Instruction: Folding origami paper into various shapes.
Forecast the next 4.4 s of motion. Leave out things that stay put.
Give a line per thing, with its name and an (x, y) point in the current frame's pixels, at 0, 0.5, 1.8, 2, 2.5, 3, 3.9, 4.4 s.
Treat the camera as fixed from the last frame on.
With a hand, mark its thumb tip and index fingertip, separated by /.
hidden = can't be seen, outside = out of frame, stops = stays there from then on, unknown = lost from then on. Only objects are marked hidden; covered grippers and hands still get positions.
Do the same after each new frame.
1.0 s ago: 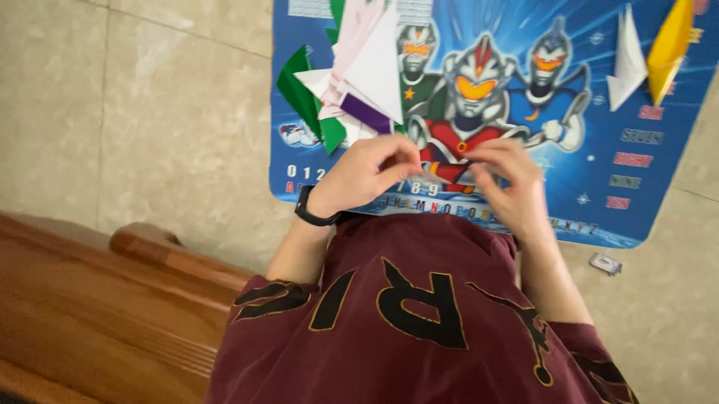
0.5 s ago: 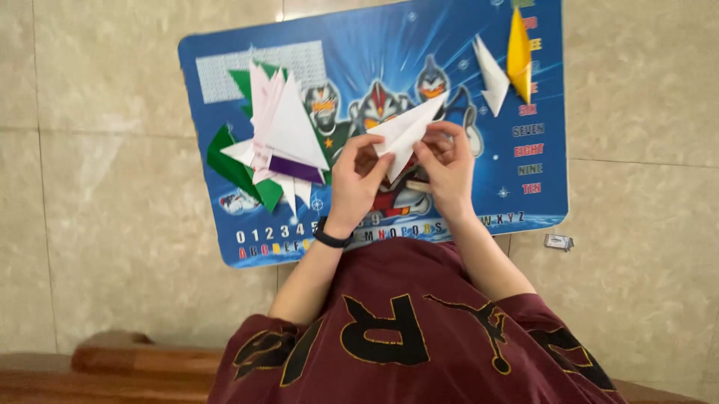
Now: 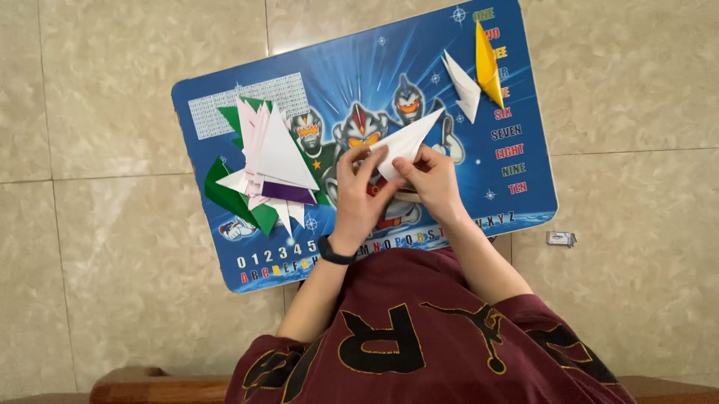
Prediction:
white folded origami paper: (404, 145) (404, 155) (403, 167) (405, 176) (408, 181) (413, 182) stops
left hand: (405, 180)/(386, 148) (385, 170)/(385, 159) (384, 180)/(376, 150) (387, 183)/(390, 176) (386, 185)/(382, 181) (404, 206)/(401, 199) (396, 218)/(407, 205) (412, 223)/(413, 216)
right hand: (396, 159)/(404, 168) (410, 166)/(411, 176) (410, 174)/(408, 171) (404, 178)/(406, 180) (409, 174)/(408, 178) (406, 178)/(409, 143) (409, 178)/(406, 176) (405, 182)/(403, 188)

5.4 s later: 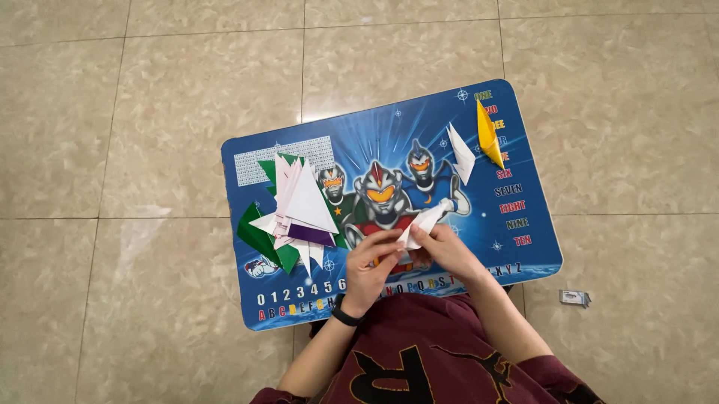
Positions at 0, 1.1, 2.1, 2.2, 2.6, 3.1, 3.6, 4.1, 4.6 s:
white folded origami paper: (420, 227) (401, 208) (415, 221) (417, 221) (423, 219) (432, 219) (452, 217) (452, 227) (456, 219)
left hand: (403, 250)/(405, 242) (387, 236)/(386, 225) (392, 235)/(392, 231) (395, 236)/(396, 232) (404, 243)/(403, 237) (412, 236)/(406, 225) (421, 229)/(417, 220) (422, 234)/(415, 225) (418, 241)/(416, 226)
right hand: (410, 222)/(413, 258) outside (408, 241)/(402, 244) (412, 242)/(407, 245) (412, 234)/(428, 258) (420, 236)/(431, 256) (427, 229)/(429, 254) (414, 250)/(423, 240) (432, 234)/(430, 232)

